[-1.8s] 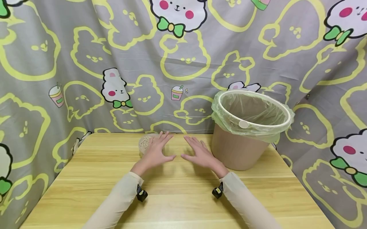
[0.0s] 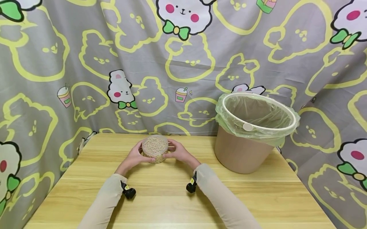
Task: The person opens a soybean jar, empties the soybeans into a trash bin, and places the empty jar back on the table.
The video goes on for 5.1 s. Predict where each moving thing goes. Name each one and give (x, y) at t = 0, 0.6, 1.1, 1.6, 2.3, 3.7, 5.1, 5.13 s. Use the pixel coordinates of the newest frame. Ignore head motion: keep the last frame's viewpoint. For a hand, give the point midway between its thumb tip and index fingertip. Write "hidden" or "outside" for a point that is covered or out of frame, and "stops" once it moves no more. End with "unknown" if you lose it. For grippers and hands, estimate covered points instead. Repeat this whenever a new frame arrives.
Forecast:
clear plastic jar: (155, 149) (160, 150) (173, 142) (188, 128) (189, 124) (191, 126) (191, 130) (191, 130)
round clear plastic lid: (155, 145) (160, 146) (173, 138) (188, 124) (189, 121) (192, 124) (192, 128) (192, 128)
left hand: (151, 149) (156, 150) (169, 142) (183, 129) (186, 126) (188, 128) (190, 132) (190, 133)
right hand: (163, 148) (168, 149) (181, 142) (196, 130) (200, 128) (195, 125) (195, 129) (195, 129)

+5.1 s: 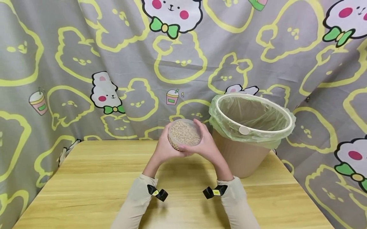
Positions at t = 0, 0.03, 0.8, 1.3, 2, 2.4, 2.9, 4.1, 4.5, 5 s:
clear plastic jar: (183, 136) (183, 136) (182, 138) (180, 142) (172, 139) (162, 133) (157, 130) stops
round clear plastic lid: (185, 134) (184, 134) (184, 135) (183, 135) (186, 130) (191, 133) (189, 154) (189, 170) stops
left hand: (183, 137) (183, 138) (182, 139) (180, 140) (172, 137) (160, 131) (154, 129) stops
right hand: (188, 133) (188, 134) (185, 134) (183, 135) (186, 130) (191, 135) (190, 155) (189, 170) (189, 171) (188, 160)

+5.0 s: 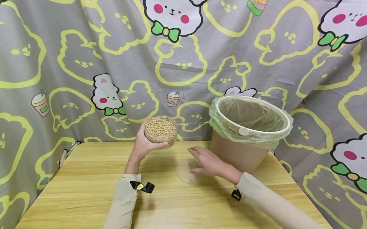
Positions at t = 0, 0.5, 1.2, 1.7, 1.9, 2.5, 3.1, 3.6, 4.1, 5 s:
clear plastic jar: (161, 132) (161, 132) (168, 126) (174, 108) (177, 103) (200, 103) (206, 102) (209, 99) (211, 98) (212, 96)
left hand: (158, 131) (159, 131) (167, 124) (173, 107) (176, 99) (201, 99) (208, 96) (210, 95) (211, 93) (212, 92)
right hand: (189, 161) (209, 129) (236, 123) stops

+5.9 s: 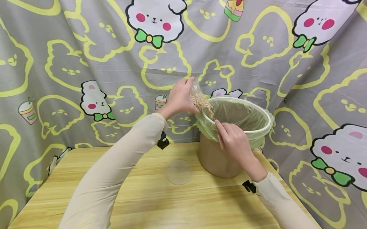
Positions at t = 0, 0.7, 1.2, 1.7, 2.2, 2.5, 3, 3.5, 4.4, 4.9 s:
clear plastic jar: (198, 97) (199, 96) (199, 96) (201, 95) (201, 95) (203, 95) (204, 95) (205, 96) (210, 99) (211, 100)
left hand: (198, 95) (200, 94) (200, 94) (201, 93) (202, 93) (204, 93) (205, 94) (206, 95) (210, 95) (210, 93)

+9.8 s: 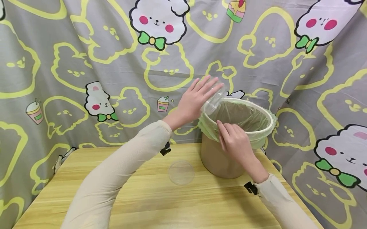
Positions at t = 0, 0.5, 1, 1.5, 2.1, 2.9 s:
clear plastic jar: (212, 100) (190, 102) (170, 115) (156, 129) (147, 145) (142, 157)
left hand: (210, 91) (187, 99) (166, 115) (153, 130) (144, 145) (138, 157)

